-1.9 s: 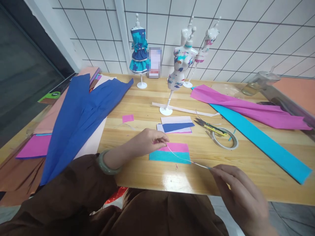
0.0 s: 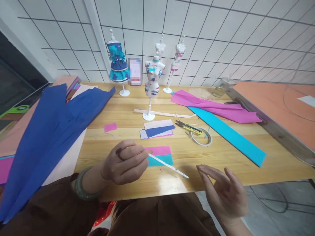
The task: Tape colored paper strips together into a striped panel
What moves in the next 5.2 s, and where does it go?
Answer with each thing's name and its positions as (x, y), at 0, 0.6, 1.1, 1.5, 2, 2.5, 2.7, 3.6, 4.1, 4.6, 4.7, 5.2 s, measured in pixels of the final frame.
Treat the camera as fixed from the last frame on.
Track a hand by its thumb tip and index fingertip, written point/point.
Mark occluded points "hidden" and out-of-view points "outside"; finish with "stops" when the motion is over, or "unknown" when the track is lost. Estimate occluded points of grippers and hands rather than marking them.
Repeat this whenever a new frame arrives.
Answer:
thin white double-sided tape strip: (168, 166) (165, 160) (165, 160) (171, 161) (169, 166) (166, 162) (163, 162) (162, 164) (163, 164) (169, 161) (170, 162) (168, 172)
left hand: (144, 160)/(145, 165) (142, 152)/(146, 158) (143, 148)/(146, 152) (143, 142)/(143, 143) (150, 147)/(151, 139) (153, 164)/(155, 157) (154, 164)/(160, 162) (154, 166)/(160, 164) (150, 159)/(156, 158) (133, 130)/(132, 128) (131, 129)/(132, 126) (146, 156)/(150, 143)
right hand: (202, 178)/(226, 171) (197, 178)/(197, 166) (181, 173)/(180, 162) (175, 169)/(178, 160) (174, 173)/(169, 174) (171, 165)/(164, 161) (169, 166)/(161, 161) (170, 166)/(162, 160) (174, 166)/(167, 160) (176, 169)/(168, 162) (176, 169)/(168, 163) (176, 179)/(168, 175)

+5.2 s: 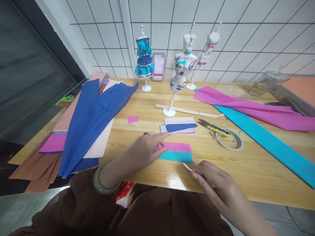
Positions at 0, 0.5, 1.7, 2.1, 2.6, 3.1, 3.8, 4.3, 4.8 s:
thin white double-sided tape strip: (188, 168) (203, 171) (207, 147) (204, 147) (200, 152) (204, 146) (201, 138) (215, 134) (208, 134)
pink and teal striped paper panel: (173, 152) (173, 151) (170, 152) (170, 152) (172, 152) (181, 141) (183, 133) (190, 141) (186, 141)
left hand: (166, 149)/(171, 137) (178, 168)/(181, 168) (175, 133)/(179, 123) (175, 126)/(176, 115) (167, 153)/(169, 134) (177, 139)/(182, 124) (179, 133)/(188, 124) (181, 138)/(195, 134) (182, 140)/(188, 130)
right hand: (197, 176)/(188, 171) (200, 162)/(195, 159) (204, 135)/(199, 136) (201, 136)/(196, 138) (198, 140)/(194, 143) (202, 140)/(198, 141) (200, 143)/(199, 146) (210, 130)/(211, 128) (200, 137)/(204, 129)

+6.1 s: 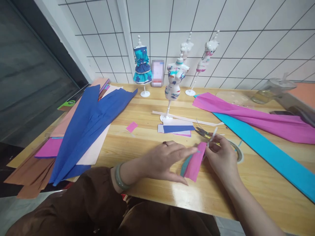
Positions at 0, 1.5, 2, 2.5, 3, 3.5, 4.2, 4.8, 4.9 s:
thin white double-sided tape strip: (211, 139) (204, 144) (182, 154) (182, 155) (184, 154) (181, 151) (178, 145) stops
pink and teal striped paper panel: (194, 161) (178, 143) stops
left hand: (189, 186)/(198, 153) (165, 134)/(169, 119) (179, 152)/(183, 136) (177, 150)/(185, 137) (172, 148)/(180, 132) (170, 150)/(182, 135) (164, 139)/(166, 122) (163, 140)/(164, 131) (162, 140)/(164, 132)
right hand: (201, 144)/(207, 135) (199, 149)/(198, 145) (184, 161)/(180, 158) (184, 160)/(178, 157) (187, 160)/(182, 153) (189, 159)/(180, 150) (193, 154)/(190, 154) (195, 152)/(194, 153) (195, 152)/(193, 153)

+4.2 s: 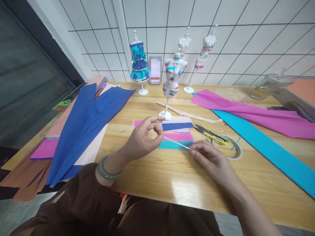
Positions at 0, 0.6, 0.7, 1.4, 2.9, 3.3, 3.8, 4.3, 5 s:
thin white double-sided tape strip: (177, 143) (177, 144) (177, 144) (176, 146) (172, 149) (173, 151) (173, 152) (174, 154) (177, 147)
left hand: (163, 137)/(164, 120) (161, 138)/(163, 129) (161, 138)/(163, 130) (155, 145)/(162, 138) (159, 145)/(164, 133) (160, 147)/(166, 136) (162, 148)/(167, 138) (162, 148)/(166, 138) (157, 140)/(160, 136)
right hand: (192, 152)/(189, 151) (194, 149)/(193, 151) (194, 149)/(192, 151) (195, 152)/(192, 148) (186, 156)/(181, 150) (185, 155)/(180, 150) (184, 155)/(179, 150) (184, 154)/(183, 158) (197, 157)/(198, 163)

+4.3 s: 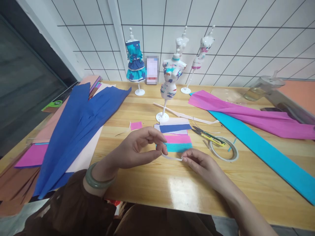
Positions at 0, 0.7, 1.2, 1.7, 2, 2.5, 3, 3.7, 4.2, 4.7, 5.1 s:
thin white double-sided tape strip: (173, 159) (175, 151) stops
left hand: (161, 154)/(165, 144) (155, 143)/(158, 139) (153, 152)/(160, 147) stops
right hand: (183, 157)/(182, 161) (195, 160)/(196, 166) (193, 151)/(200, 160) (192, 151)/(198, 159) (192, 151)/(198, 159) (192, 152)/(200, 159) (192, 152)/(200, 159) (192, 152)/(199, 160) (191, 152)/(199, 159) (198, 147)/(203, 155) (182, 169)/(179, 154)

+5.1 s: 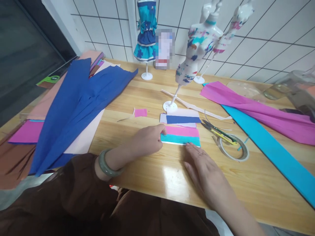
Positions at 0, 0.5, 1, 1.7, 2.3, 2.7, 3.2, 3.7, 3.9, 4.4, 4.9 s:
thin white double-sided tape strip: (179, 144) (180, 144) (182, 146) (189, 147) (168, 143) (168, 144) (168, 143) (200, 142) (218, 146) (248, 146) hidden
left hand: (156, 140)/(166, 136) (157, 140)/(166, 136) (160, 139)/(166, 135) (158, 126)/(161, 119) (160, 134)/(165, 127) (161, 141)/(168, 122) (161, 138)/(166, 122) (158, 139)/(166, 120) stops
right hand: (187, 163)/(185, 147) (181, 163)/(182, 147) (168, 155)/(169, 134) (161, 142)/(164, 126) (167, 143)/(165, 127) (167, 144)/(168, 127) (169, 143)/(170, 127) (214, 144)/(222, 129) (236, 147)/(247, 134) (267, 155)/(278, 143) (267, 161)/(265, 148)

